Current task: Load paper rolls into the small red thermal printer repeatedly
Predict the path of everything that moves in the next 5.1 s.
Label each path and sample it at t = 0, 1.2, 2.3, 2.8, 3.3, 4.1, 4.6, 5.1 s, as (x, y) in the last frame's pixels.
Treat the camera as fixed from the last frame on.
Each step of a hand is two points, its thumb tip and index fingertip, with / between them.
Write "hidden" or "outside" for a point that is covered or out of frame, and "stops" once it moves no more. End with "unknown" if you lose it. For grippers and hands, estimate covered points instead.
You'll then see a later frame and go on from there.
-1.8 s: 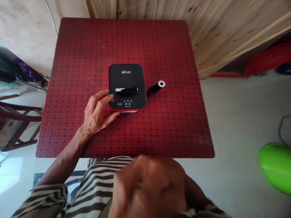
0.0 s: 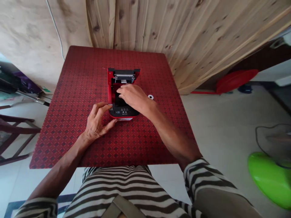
black paper roll with white end: (120, 96) (128, 136) stops
black paper roll with white end: (150, 97) (150, 97) (131, 96) (120, 98) (120, 98) (123, 100) stops
left hand: (116, 119)/(112, 106) (117, 120)/(113, 105) (117, 120)/(113, 105) (117, 120)/(113, 106) (117, 121)/(112, 106) (115, 86)/(119, 77) (119, 115)/(121, 99) (120, 122)/(119, 99)
right hand: (121, 94)/(119, 96) (127, 142)/(125, 134) (134, 101)/(126, 94) (124, 98)/(119, 99) (122, 97)/(118, 97) (128, 111)/(125, 112) (128, 110)/(124, 110) (143, 106)/(141, 99)

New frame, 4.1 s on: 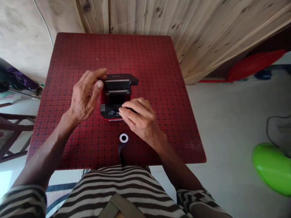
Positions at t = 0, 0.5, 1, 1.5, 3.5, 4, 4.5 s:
black paper roll with white end: (117, 100) (117, 100) (117, 100) (117, 100) (117, 100) (113, 95) (130, 89)
left hand: (103, 85)/(110, 72) (111, 117)/(114, 98) (113, 124)/(110, 98) (111, 121)/(105, 106) stops
right hand: (122, 111)/(119, 113) (122, 111)/(118, 111) (138, 107)/(136, 98) (138, 105)/(129, 104) unknown

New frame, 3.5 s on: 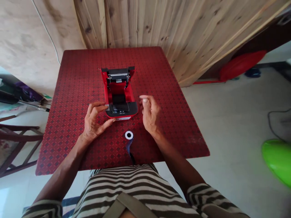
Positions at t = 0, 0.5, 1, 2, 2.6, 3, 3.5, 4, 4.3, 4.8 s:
black paper roll with white end: (129, 136) (129, 136) (129, 136) (129, 136) (133, 99) (119, 97) (119, 98) (119, 101) (118, 99) (118, 99)
black paper roll with white end: (119, 99) (116, 98) (131, 89) (152, 95) stops
left hand: (115, 119)/(107, 107) (115, 119)/(109, 107) (115, 120)/(108, 106) (115, 120)/(109, 105) (115, 120)/(109, 105) (115, 120)/(109, 106) (116, 121)/(110, 106) (116, 121)/(110, 106) (113, 120)/(106, 104) (114, 66)/(108, 56)

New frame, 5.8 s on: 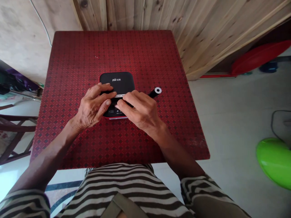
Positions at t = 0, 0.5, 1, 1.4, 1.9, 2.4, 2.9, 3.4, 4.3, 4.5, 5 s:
black paper roll with white end: (116, 95) (116, 95) (116, 95) (116, 95) (116, 95) (116, 95) (116, 95) (116, 92) (126, 134) stops
black paper roll with white end: (156, 92) (156, 92) (156, 92) (156, 92) (156, 92) (156, 92) (156, 92) (156, 92) (156, 92) (156, 92) (168, 92)
left hand: (108, 102)/(117, 94) (114, 120)/(117, 97) (110, 119)/(105, 105) (109, 119)/(105, 106) (111, 119)/(104, 108) (112, 118)/(103, 107) (112, 118)/(105, 103) (112, 119)/(106, 104) (111, 118)/(103, 99) stops
right hand: (119, 103)/(120, 106) (119, 109)/(122, 107) (142, 107)/(136, 103) (140, 103)/(131, 105) (140, 103)/(131, 105) (139, 103)/(130, 106) (120, 89)/(118, 92) (118, 93)/(115, 91) (129, 141)/(124, 128) (157, 111)/(156, 105) (157, 99)/(154, 89)

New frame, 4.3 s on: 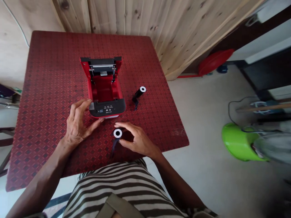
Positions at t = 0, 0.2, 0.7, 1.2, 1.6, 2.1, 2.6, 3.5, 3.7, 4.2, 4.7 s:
black paper roll with white end: (140, 91) (140, 91) (152, 90) (104, 93) (105, 94) (105, 96) stops
left hand: (102, 118)/(93, 100) (102, 118)/(92, 100) (104, 119)/(94, 101) (104, 120)/(95, 101) (104, 120)/(95, 101) (90, 110)/(80, 89) (93, 81)/(93, 65) (103, 124)/(103, 96) (102, 119)/(95, 97) (100, 119)/(93, 105) (101, 120)/(94, 106)
right hand: (121, 139)/(116, 127) (144, 108)/(143, 103) (143, 97)/(140, 88) (110, 94)/(104, 92) (107, 93)/(102, 95) (104, 109)/(103, 104) (112, 107)/(106, 108) (112, 110)/(109, 106) (135, 97)/(127, 95) (125, 99)/(120, 104) (125, 99)/(120, 104)

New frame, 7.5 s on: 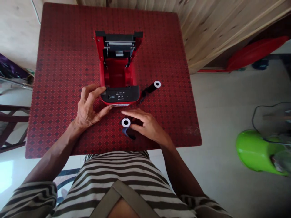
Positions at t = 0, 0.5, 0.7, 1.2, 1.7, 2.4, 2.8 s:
black paper roll with white end: (126, 124) (123, 78) (117, 80) (116, 80) (116, 80) hidden hidden
left hand: (112, 108)/(105, 87) (111, 107)/(105, 89) (112, 108)/(106, 89) (111, 108)/(105, 88) (101, 54)/(92, 22) (115, 103)/(118, 81) (117, 112)/(117, 82)
right hand: (128, 123)/(121, 115) (125, 85)/(117, 77) (115, 79)/(114, 82) (118, 78)/(112, 81) (119, 86)/(115, 92) (121, 91)/(114, 95) (123, 92)/(117, 90)

